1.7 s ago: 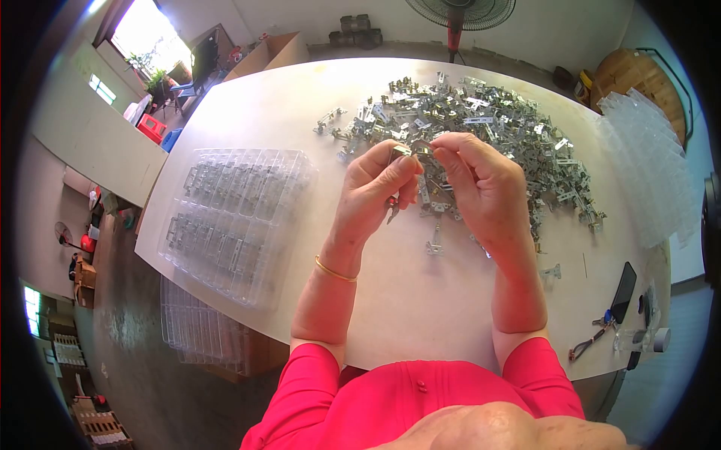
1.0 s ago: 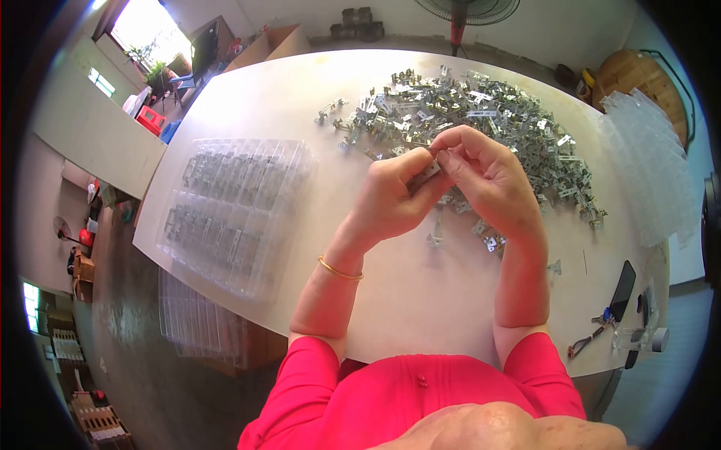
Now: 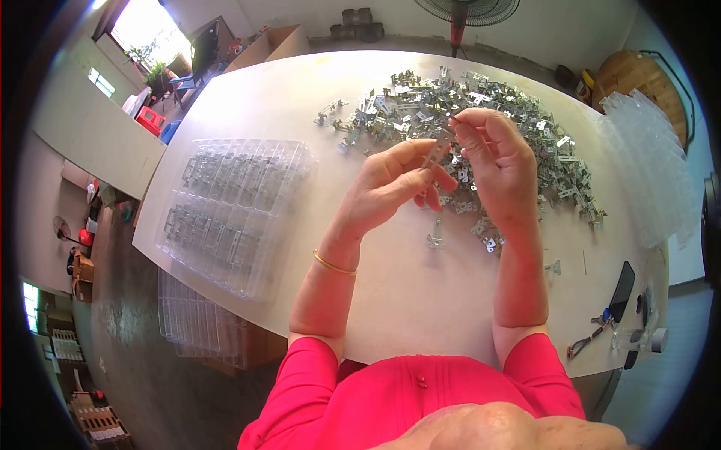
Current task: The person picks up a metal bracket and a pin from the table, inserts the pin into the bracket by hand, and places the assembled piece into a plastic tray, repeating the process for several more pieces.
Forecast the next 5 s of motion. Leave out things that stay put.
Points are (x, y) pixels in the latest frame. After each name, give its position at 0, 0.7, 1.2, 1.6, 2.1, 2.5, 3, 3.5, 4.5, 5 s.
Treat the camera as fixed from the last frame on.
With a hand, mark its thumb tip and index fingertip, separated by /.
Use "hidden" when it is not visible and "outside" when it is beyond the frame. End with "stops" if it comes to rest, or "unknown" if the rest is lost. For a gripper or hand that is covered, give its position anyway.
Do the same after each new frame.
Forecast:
slotted metal bracket: (436, 153) (423, 152) (448, 145) (468, 157) (320, 214) (240, 248) (249, 246) hidden hidden (253, 251)
thin metal pin: (452, 118) (431, 149) (455, 133) (476, 120) (397, 255) (359, 312) (359, 311) (362, 314) (365, 330) (368, 316)
slotted metal bracket: (435, 235) (435, 235) (435, 235) (435, 235) (435, 235) (435, 235) (435, 235) (435, 235) (441, 205) (404, 226)
left hand: (430, 169)/(445, 148) (433, 164)/(427, 119) (435, 175)/(443, 142) (448, 186)/(440, 163) (314, 231)/(316, 225) (240, 256)/(238, 253) (248, 255)/(242, 255) (283, 245)/(276, 246) (434, 219)/(425, 222) (410, 211)/(404, 206)
right hand: (462, 129)/(458, 121) (450, 156)/(447, 153) (483, 123)/(479, 113) (484, 133)/(474, 120) (400, 236)/(395, 233) (371, 311)/(369, 308) (372, 310)/(370, 307) (377, 315)/(374, 310) (382, 331)/(379, 326) (380, 313)/(375, 311)

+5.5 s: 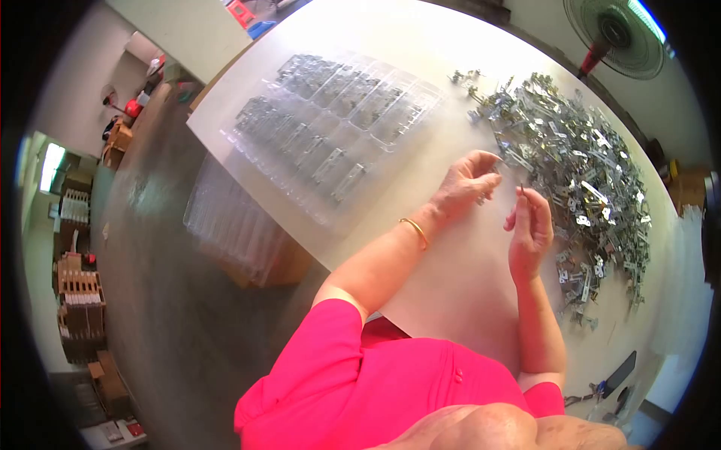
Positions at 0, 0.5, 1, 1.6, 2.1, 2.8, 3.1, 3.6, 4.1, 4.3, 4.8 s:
slotted metal bracket: (491, 177) (491, 168) (498, 173) (501, 187) (489, 173) (494, 173) (496, 173) (502, 186) (512, 196) (504, 196) (509, 183)
left hand: (499, 175)/(498, 162) (497, 176)/(496, 162) (495, 184)/(501, 167) (495, 190)/(510, 181) (493, 181)/(498, 168) (494, 182)/(499, 167) (494, 180)/(499, 165) (495, 191)/(508, 181) (500, 200)/(507, 190) (502, 199)/(507, 192) (503, 181)/(512, 170)
right hand: (519, 200)/(517, 190) (516, 197)/(515, 189) (515, 195)/(514, 189) (515, 196)/(512, 192) (526, 195)/(526, 192) (515, 195)/(512, 192) (515, 196)/(514, 188) (522, 194)/(514, 190) (527, 197)/(525, 196) (512, 202)/(514, 201) (535, 194)/(529, 191)

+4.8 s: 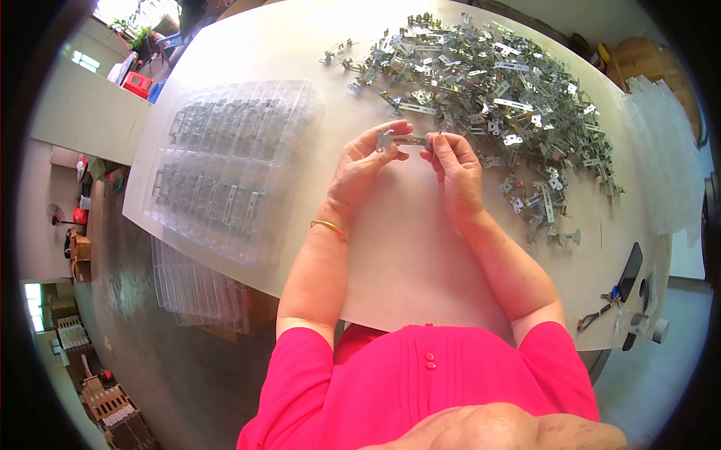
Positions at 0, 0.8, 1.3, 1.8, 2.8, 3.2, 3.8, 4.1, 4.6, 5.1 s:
thin metal pin: (435, 136) (410, 142) (408, 145) (425, 138) (413, 143) (408, 142) (414, 144) (425, 134) (416, 139) (415, 145)
slotted metal bracket: (406, 139) (393, 141) (398, 147) (413, 159) (394, 145) (412, 159) (409, 153) (414, 148) (409, 135) (412, 135)
left hand: (394, 141)/(404, 124) (392, 141)/(395, 152) (401, 149)/(400, 154) (411, 160)/(409, 165) (394, 146)/(396, 156) (410, 162)/(407, 165) (409, 162)/(405, 158) (396, 157)/(402, 158) (401, 147)/(398, 137) (404, 147)/(401, 138)
right hand: (439, 137)/(432, 137) (414, 152)/(411, 150) (415, 153)/(418, 140) (425, 147)/(427, 140) (416, 151)/(414, 147) (421, 149)/(412, 149) (422, 149)/(417, 144) (431, 141)/(428, 133) (421, 150)/(418, 144) (421, 151)/(420, 147)

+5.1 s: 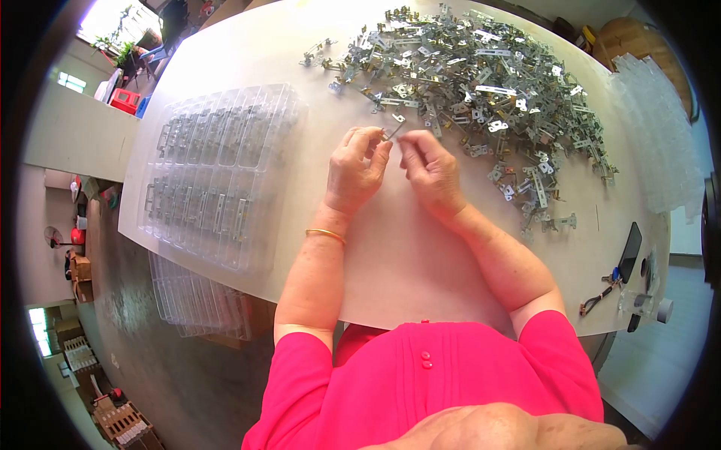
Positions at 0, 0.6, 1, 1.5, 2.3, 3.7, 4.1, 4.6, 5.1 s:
thin metal pin: (398, 139) (406, 130) (402, 130) (398, 132) (382, 147) stops
slotted metal bracket: (393, 129) (396, 131) (396, 141) (390, 138) (253, 119) (264, 130) stops
clear plastic compartment tray: (198, 297) (198, 297) (198, 297) (198, 297) (198, 297) (198, 297) (198, 297) (192, 293) (189, 308)
left hand: (386, 143)/(383, 133) (384, 144)/(383, 141) (395, 154)/(395, 146) (388, 149)/(381, 142) (256, 127)/(248, 135) (167, 208)/(168, 210) (172, 286)/(173, 288) (209, 301)/(207, 300) (196, 333)/(196, 332)
right hand: (404, 145)/(402, 141) (412, 137)/(407, 130) (409, 141)/(402, 134) (404, 142)/(397, 134) (390, 154)/(385, 151) stops

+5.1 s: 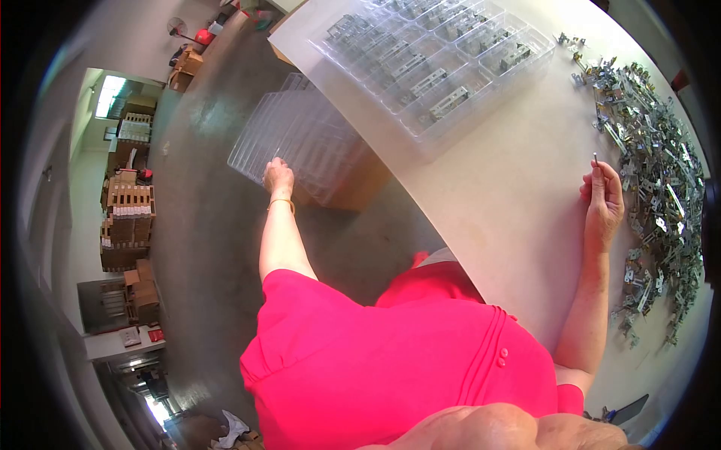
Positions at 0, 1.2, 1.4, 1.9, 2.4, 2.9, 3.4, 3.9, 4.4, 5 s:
thin metal pin: (595, 159) (592, 158) (592, 160) (591, 159) (591, 159) (592, 161) hidden hidden hidden (542, 277)
clear plastic compartment tray: (293, 141) (417, 41) (421, 43) (425, 49) (428, 51) stops
slotted metal bracket: (629, 331) (629, 331) (629, 331) (629, 331) (629, 331) (629, 331) (629, 331) (629, 331) (632, 337) (669, 294)
left hand: (283, 165)/(283, 164) (396, 57)/(395, 58) (418, 67)/(418, 67) (438, 81)/(435, 82) (444, 73)/(434, 74) (591, 221)/(596, 219) (625, 235)/(628, 235) (645, 303)/(650, 306) (633, 348)/(638, 347) (673, 319)/(680, 314)
right hand: (597, 170)/(593, 163) (595, 170)/(592, 166) (594, 170)/(592, 166) (594, 170)/(592, 164) (594, 170)/(590, 165) (594, 172)/(593, 164) (564, 251)/(566, 244) (550, 276)/(543, 268) (557, 288)/(553, 276) (548, 277)/(549, 271)

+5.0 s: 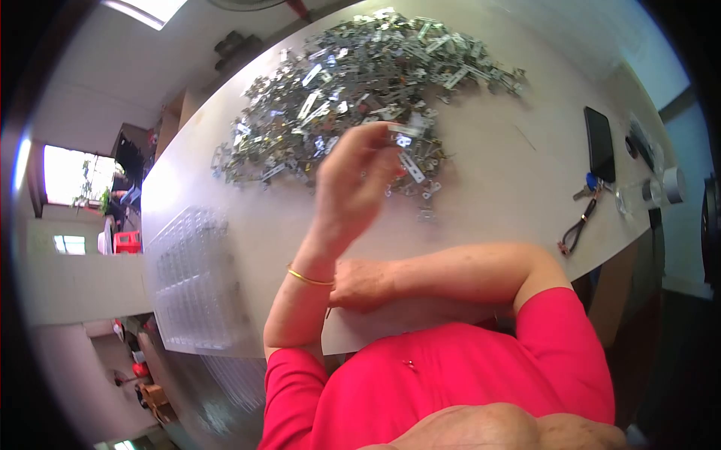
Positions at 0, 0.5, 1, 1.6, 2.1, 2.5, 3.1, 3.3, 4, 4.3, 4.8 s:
thin metal pin: (328, 313) (294, 260) (267, 211) (273, 214) (274, 201) (272, 215) (272, 217) (272, 216) (276, 213) (269, 220) (275, 203)
slotted metal bracket: (403, 130) (293, 214) (277, 211) (292, 213) (295, 215) (275, 216) (276, 217) (281, 217) (298, 227) (287, 216) (281, 214)
left hand: (394, 151)/(396, 129) (273, 209)/(284, 208) (253, 218)/(263, 218) (270, 223)/(275, 221) (275, 225)/(279, 222) (250, 221)/(259, 222) (255, 223)/(261, 224) (260, 226)/(266, 226) (276, 239)/(276, 238) (261, 226)/(265, 229) (242, 230)/(253, 211)
right hand: (335, 304)/(325, 306) (314, 265)/(308, 261) (273, 217)/(273, 216) (280, 218)/(277, 214) (281, 212)/(279, 209) (277, 221)/(277, 220) (276, 222)/(280, 222) (278, 222)/(280, 220) (281, 216)/(279, 218) (276, 224)/(273, 222) (278, 205)/(275, 206)

